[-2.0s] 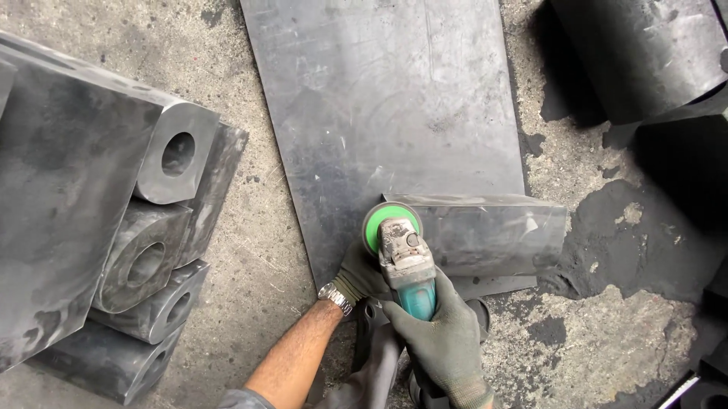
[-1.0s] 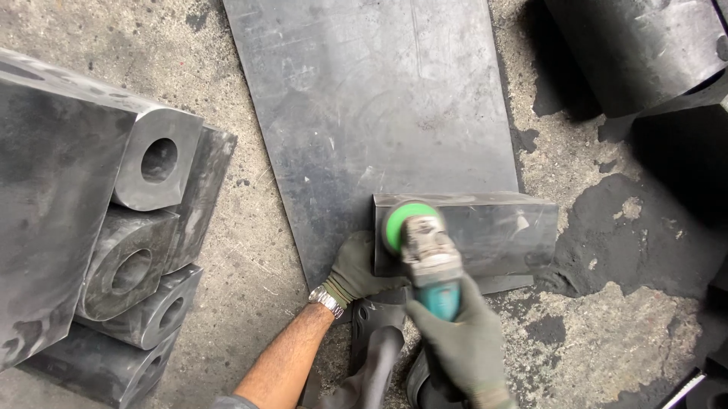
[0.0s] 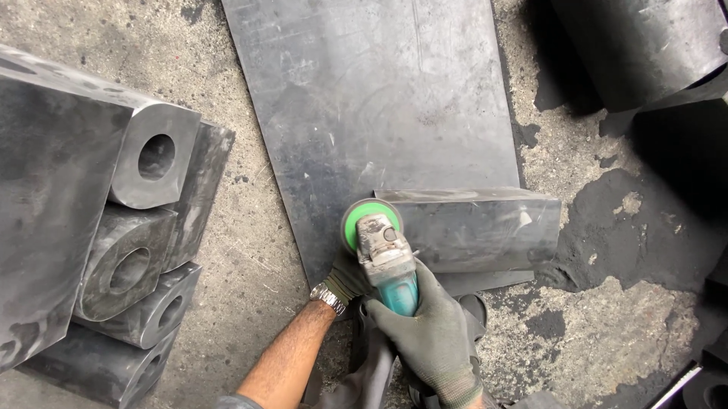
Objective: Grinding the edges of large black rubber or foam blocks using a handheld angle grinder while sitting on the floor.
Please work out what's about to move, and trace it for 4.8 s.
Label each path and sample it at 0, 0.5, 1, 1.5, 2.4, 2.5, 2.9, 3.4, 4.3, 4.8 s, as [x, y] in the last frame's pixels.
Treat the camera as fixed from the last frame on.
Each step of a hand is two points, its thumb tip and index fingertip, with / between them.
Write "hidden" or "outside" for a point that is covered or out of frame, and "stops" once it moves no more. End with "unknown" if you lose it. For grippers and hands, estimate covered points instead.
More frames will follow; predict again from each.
teal angle grinder with green disc: [390, 275] [480, 274] [524, 268] [524, 270] [634, 301] [631, 297] [611, 287] [558, 279] [395, 309] [378, 314]
black D-shaped rubber block with hole: [468, 231] [467, 231] [461, 233] [457, 234] [463, 230] [457, 210] [461, 151] [439, 160] [434, 169] [432, 169]
left hand: [403, 270]/[399, 235] [408, 275]/[389, 238] [409, 278]/[392, 235] [413, 280]/[398, 236] [402, 223]/[399, 215] [387, 195]/[375, 221] [405, 162]/[385, 147] [354, 146]/[362, 144] [365, 177]/[363, 172] [362, 178]/[363, 173]
right hand: [373, 303]/[408, 250] [450, 294]/[472, 275] [493, 286]/[510, 270] [495, 293]/[513, 272] [613, 304]/[613, 295] [612, 302]/[612, 293] [591, 288]/[597, 278] [532, 289]/[545, 281] [372, 335]/[407, 282] [357, 340]/[392, 282]

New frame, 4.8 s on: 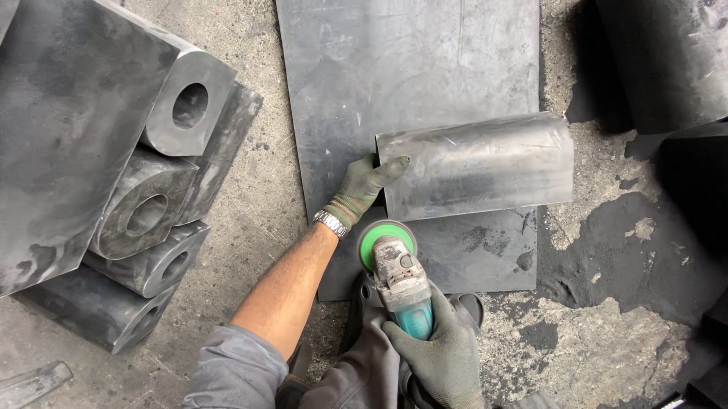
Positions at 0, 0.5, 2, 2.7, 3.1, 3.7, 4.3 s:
teal angle grinder with green disc: [406, 301] [510, 291] [654, 308] outside outside outside outside
black D-shaped rubber block with hole: [474, 167] [478, 168] [476, 176] [463, 158] [448, 194] [377, 224] [514, 257]
left hand: [404, 164]/[400, 160] [409, 164]/[402, 162] [417, 163]/[408, 162] [576, 192]/[574, 176] [497, 207]/[499, 175] [427, 270]/[391, 232] [548, 329]/[514, 294]
right hand: [383, 324]/[422, 272] [479, 306]/[497, 293] [628, 313]/[629, 302] outside unknown

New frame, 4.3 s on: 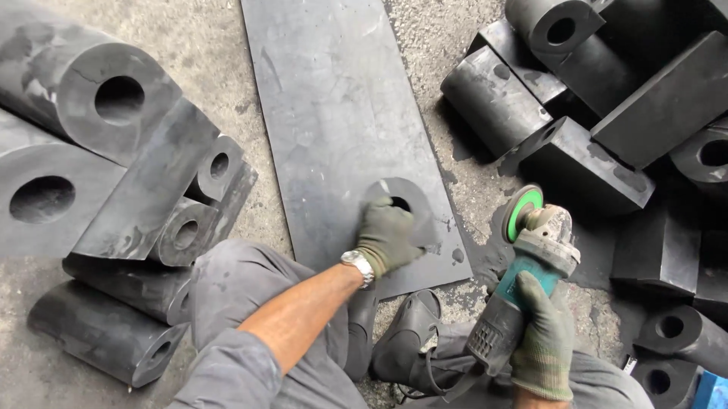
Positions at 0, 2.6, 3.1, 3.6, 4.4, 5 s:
teal angle grinder with green disc: [531, 273] [448, 313] [468, 324] [528, 311] [514, 278] [486, 303]
black D-shaped rubber block with hole: [398, 218] [419, 221] [419, 221] [419, 221] [405, 228] [410, 224]
right hand: [529, 278]/[522, 269] [432, 328]/[443, 312] [454, 339]/[462, 324] [515, 323]/[515, 310] [502, 312]/[530, 259] [484, 342]/[499, 278]

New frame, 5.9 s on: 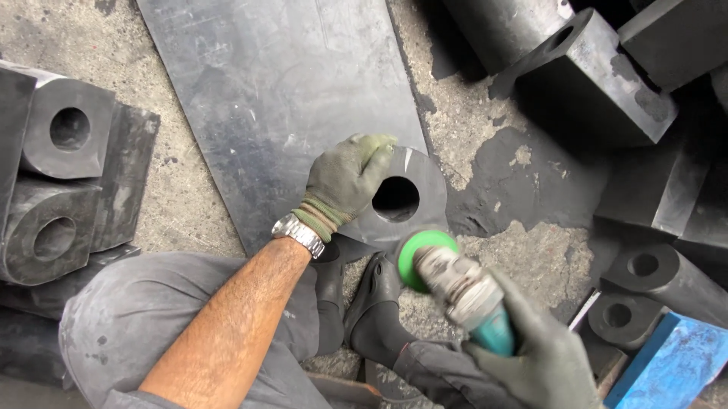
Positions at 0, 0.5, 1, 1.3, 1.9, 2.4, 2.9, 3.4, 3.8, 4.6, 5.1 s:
teal angle grinder with green disc: [472, 303] [456, 307] [469, 282] [444, 303] [488, 264] [468, 267] [461, 298] [462, 294] [453, 307] [458, 289] [452, 281]
right hand: [466, 348]/[492, 263] [453, 352]/[476, 267] [452, 329]/[487, 246] [444, 343]/[467, 262] [462, 311]/[508, 227] [460, 313]/[496, 231] [464, 340]/[485, 263] [462, 339]/[481, 257] [455, 351]/[476, 266] [453, 338]/[478, 256] [445, 325]/[477, 242]

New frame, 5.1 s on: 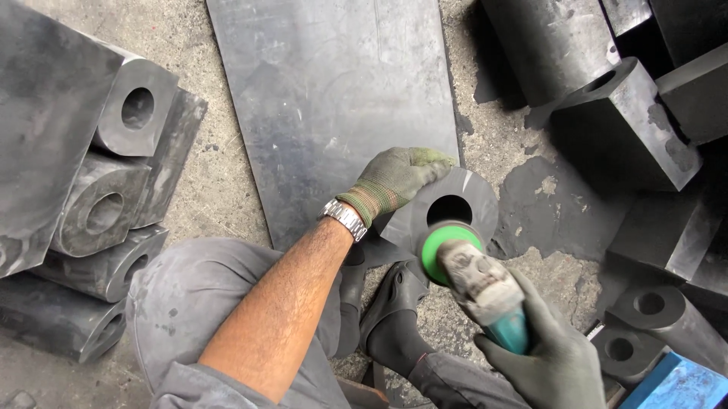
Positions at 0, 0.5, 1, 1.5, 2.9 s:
teal angle grinder with green disc: [489, 298] [482, 309] [488, 308] [511, 319] [589, 374]
black D-shaped rubber block with hole: [437, 216] [438, 215] [437, 215] [439, 216] [451, 248]
left hand: [443, 169]/[446, 168] [447, 167]/[448, 165] [444, 167]/[448, 164] [442, 165]/[447, 161] [486, 322]/[442, 314]
right hand: [478, 340]/[520, 263] [472, 350]/[508, 269] [486, 355]/[516, 277] [513, 363]/[540, 286] [575, 396]/[566, 363]

